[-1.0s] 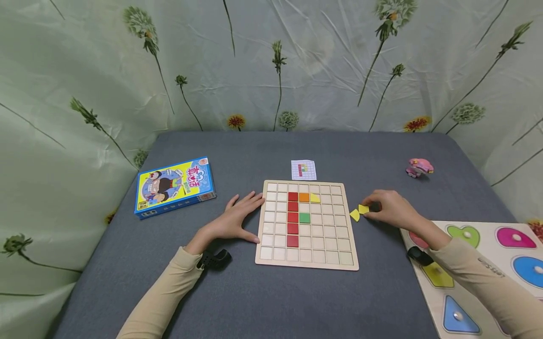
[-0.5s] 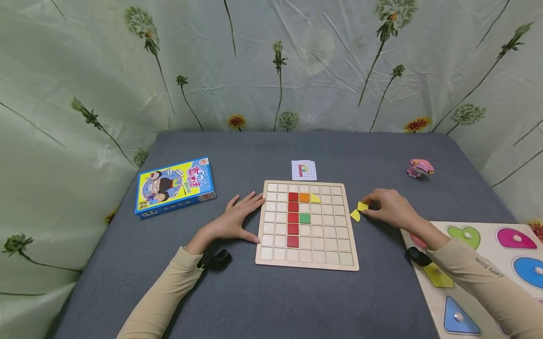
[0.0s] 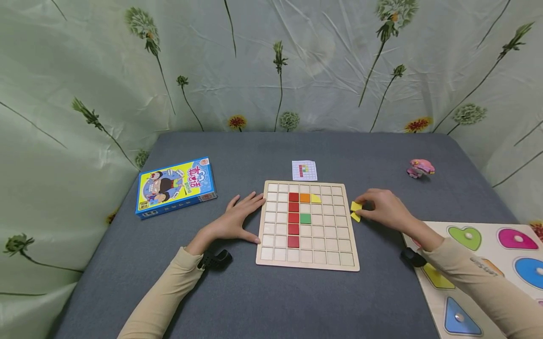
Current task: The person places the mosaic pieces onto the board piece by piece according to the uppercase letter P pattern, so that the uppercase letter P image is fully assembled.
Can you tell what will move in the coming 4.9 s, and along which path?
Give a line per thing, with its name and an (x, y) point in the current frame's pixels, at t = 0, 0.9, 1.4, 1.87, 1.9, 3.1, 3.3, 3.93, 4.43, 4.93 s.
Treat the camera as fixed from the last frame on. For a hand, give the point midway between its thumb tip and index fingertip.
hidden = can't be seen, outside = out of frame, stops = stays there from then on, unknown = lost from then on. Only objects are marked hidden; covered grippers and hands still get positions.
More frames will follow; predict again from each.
yellow square mosaic tile: (356, 206) (341, 208) (331, 207) (324, 208) (323, 208) (316, 208) stops
right hand: (355, 209) (339, 211) (329, 209) (321, 210) (321, 210) (327, 206) (336, 206) (351, 211) (353, 221) (354, 221)

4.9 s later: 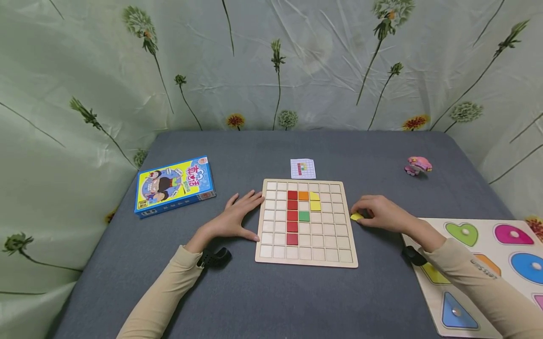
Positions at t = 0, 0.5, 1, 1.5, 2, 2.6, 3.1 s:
yellow triangular mosaic tile: (356, 217) (357, 217) (351, 216) (340, 216) (330, 216) (320, 218) (315, 217)
right hand: (352, 219) (355, 219) (348, 218) (338, 220) (328, 218) (318, 221) (316, 221)

